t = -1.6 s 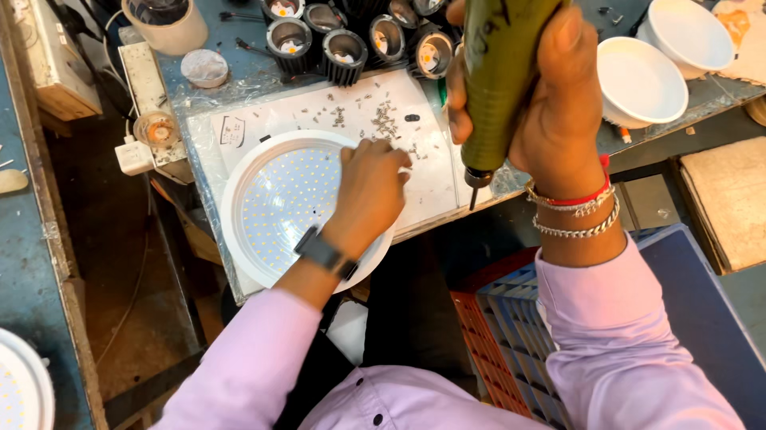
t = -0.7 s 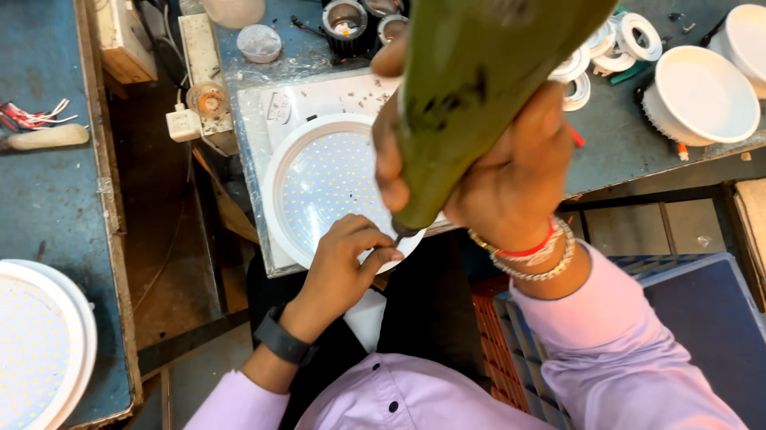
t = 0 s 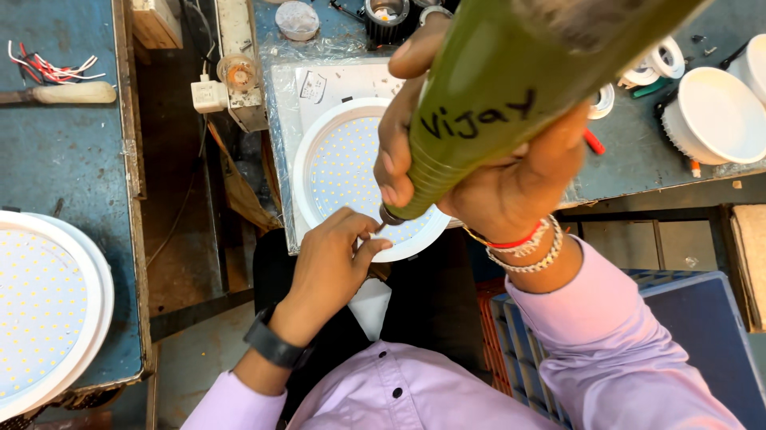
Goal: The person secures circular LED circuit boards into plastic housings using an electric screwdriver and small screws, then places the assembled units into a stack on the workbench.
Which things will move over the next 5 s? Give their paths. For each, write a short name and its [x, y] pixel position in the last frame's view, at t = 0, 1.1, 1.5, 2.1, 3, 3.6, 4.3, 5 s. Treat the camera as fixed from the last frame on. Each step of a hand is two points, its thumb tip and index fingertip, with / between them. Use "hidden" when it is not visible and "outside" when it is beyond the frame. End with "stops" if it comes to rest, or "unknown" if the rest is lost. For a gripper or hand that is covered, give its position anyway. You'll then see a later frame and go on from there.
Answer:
green electric screwdriver: [491, 102] [387, 138] [390, 135] [692, 43] [666, 24] outside outside outside
left hand: [390, 239]/[377, 228] [353, 242]/[352, 229] [354, 241]/[353, 226] [472, 159]/[474, 163] [465, 159]/[469, 145] [349, 197]/[334, 194] [340, 193]/[324, 137] [337, 176]/[321, 153]
right hand: [591, 118]/[404, 67] [425, 187]/[326, 135] [414, 197]/[306, 141] outside/[639, 4] outside/[612, 20] outside [350, 5]/outside [335, 6]/outside

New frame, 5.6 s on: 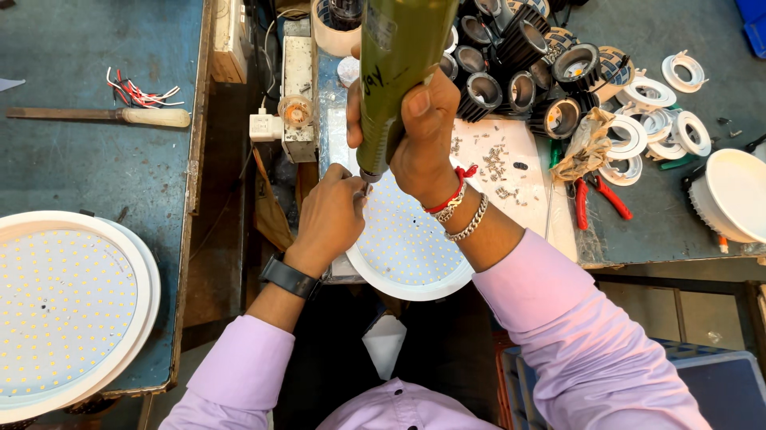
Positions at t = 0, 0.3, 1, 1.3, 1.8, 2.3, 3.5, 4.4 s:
green electric screwdriver: [393, 72] [393, 67] [393, 69] [406, 71] [409, 69] [423, 55] [755, 156] [577, 99]
left hand: [364, 201]/[362, 191] [363, 198]/[364, 188] [363, 197]/[366, 185] [360, 193]/[366, 187] [358, 195]/[364, 188] [360, 195]/[366, 191] [499, 191]/[503, 192] [434, 235]/[425, 230]
right hand: [425, 100]/[361, 63] [426, 98]/[361, 61] [422, 100]/[358, 62] [436, 103]/[372, 62] [440, 102]/[374, 61] [456, 79]/[391, 46] outside/[704, 138] [711, 116]/[518, 57]

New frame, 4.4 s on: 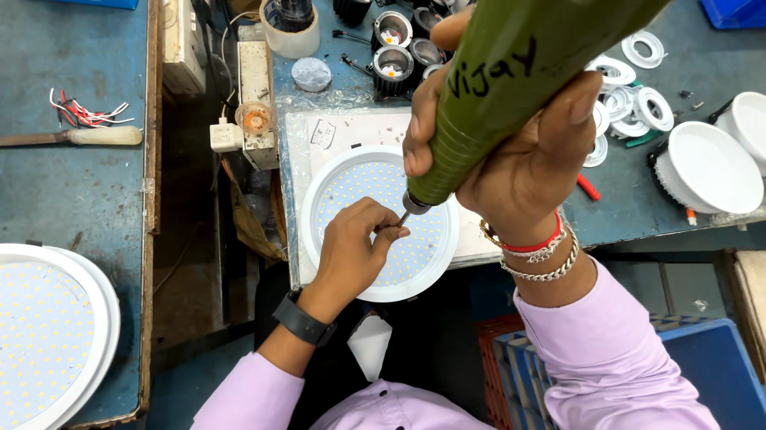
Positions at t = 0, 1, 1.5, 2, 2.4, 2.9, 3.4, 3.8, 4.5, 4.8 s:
green electric screwdriver: [497, 84] [456, 79] [500, 74] [713, 122] [674, 119] [511, 132] [492, 113] [502, 116] [498, 129] [503, 129]
left hand: [404, 230]/[395, 226] [397, 228]/[391, 197] [402, 230]/[398, 201] [496, 193]/[494, 201] [487, 214]/[483, 209] [416, 260]/[406, 255] [398, 237]/[409, 223] [394, 239]/[407, 224] stops
right hand: [610, 92]/[446, 45] [489, 117]/[410, 76] [566, 87]/[466, 56] outside/[655, 98] outside/[609, 101] [590, 184]/[437, 106] [543, 152]/[443, 102] [538, 155]/[453, 107] [534, 173]/[456, 119] [541, 170]/[455, 118]

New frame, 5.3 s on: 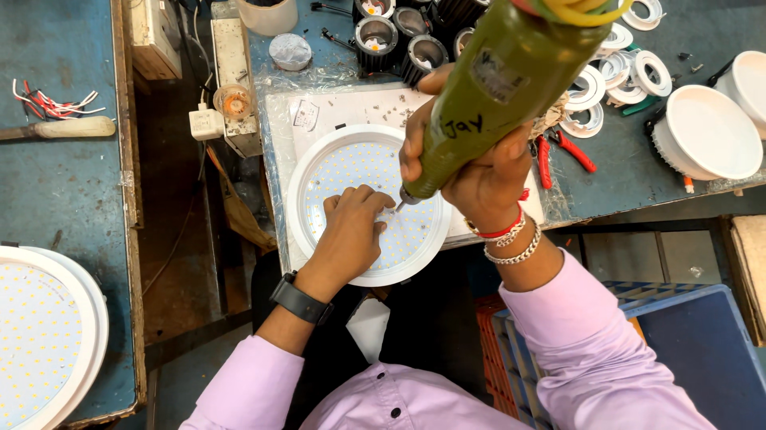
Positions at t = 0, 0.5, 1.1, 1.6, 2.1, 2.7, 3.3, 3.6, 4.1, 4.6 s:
green electric screwdriver: [485, 105] [479, 99] [456, 107] [442, 120] [436, 113] [449, 121] [458, 118] [464, 129] [468, 138] [636, 85]
left hand: [379, 227]/[393, 206] [381, 227]/[393, 209] [378, 224]/[390, 208] [375, 216]/[386, 211] [378, 215]/[388, 212] [376, 214]/[389, 211] [379, 215]/[391, 209] [380, 216]/[390, 209] [377, 216]/[389, 209] [427, 200]/[435, 194]
right hand: [526, 149]/[432, 94] [528, 135]/[426, 91] [502, 153]/[411, 95] [483, 168]/[395, 102] [475, 161]/[389, 100] [485, 166]/[398, 105] [516, 150]/[404, 101] [501, 169]/[407, 121] [501, 175]/[404, 128] outside/[585, 41]

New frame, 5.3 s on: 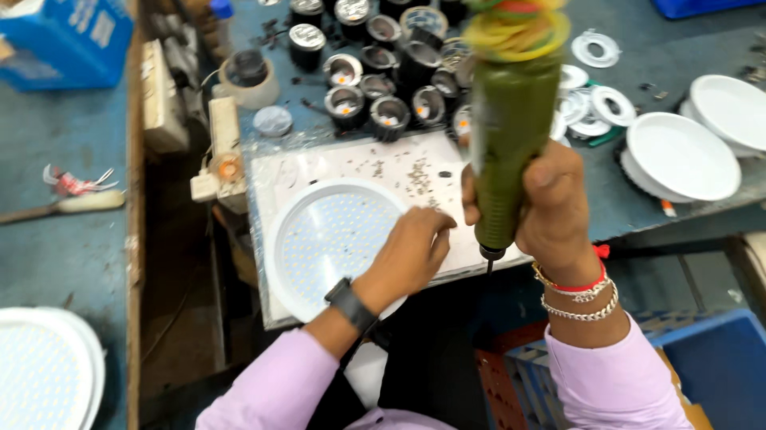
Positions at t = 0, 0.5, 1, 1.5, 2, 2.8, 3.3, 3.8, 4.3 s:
green electric screwdriver: [509, 137] [337, 146] [281, 142] [282, 130] [285, 131] [273, 151] [441, 108] [533, 115] [481, 128]
left hand: [441, 237]/[447, 232] [359, 288]/[349, 287] [333, 266]/[322, 265] [336, 259]/[325, 251] [331, 261]/[326, 235] [330, 267]/[327, 242] [358, 236]/[356, 212] [427, 202]/[428, 211] [407, 239]/[420, 223]
right hand: [549, 171]/[470, 147] [375, 177]/[301, 142] [314, 177]/[259, 139] [311, 149]/[260, 113] [315, 147]/[265, 119] [292, 188]/[254, 161] [501, 82]/[415, 77] [565, 142]/[493, 120] [513, 138]/[459, 139]

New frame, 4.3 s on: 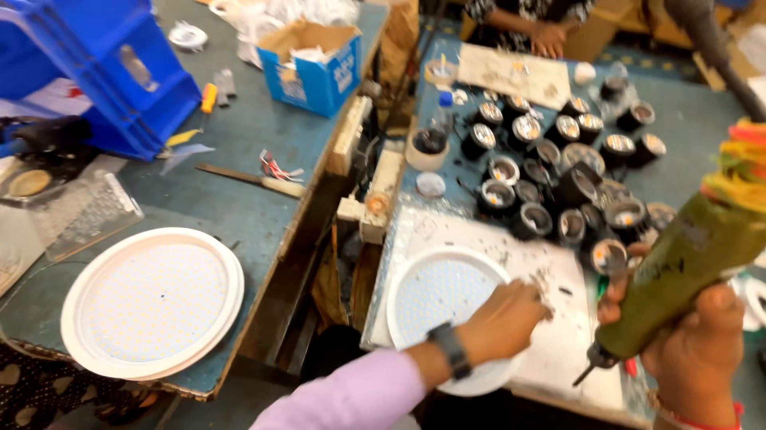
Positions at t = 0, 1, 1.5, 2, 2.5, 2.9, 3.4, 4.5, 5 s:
green electric screwdriver: [676, 269] [589, 254] [553, 243] [520, 267] [517, 280] [555, 223] [524, 207] [571, 215] [570, 217]
round white housing with LED board: [455, 318] [455, 318] [455, 318] [455, 318] [455, 318] [467, 306] stops
left hand: [526, 327]/[546, 320] [460, 354]/[455, 348] [461, 347]/[459, 322] [453, 353]/[458, 311] [452, 353]/[455, 318] [426, 306]/[415, 260] stops
right hand: [721, 292]/[639, 267] [633, 287]/[522, 239] [588, 276]/[503, 228] [539, 302]/[477, 250] [532, 316]/[473, 264] [584, 256]/[509, 217] [551, 234]/[492, 205] [608, 235]/[535, 211] [607, 241]/[533, 217]

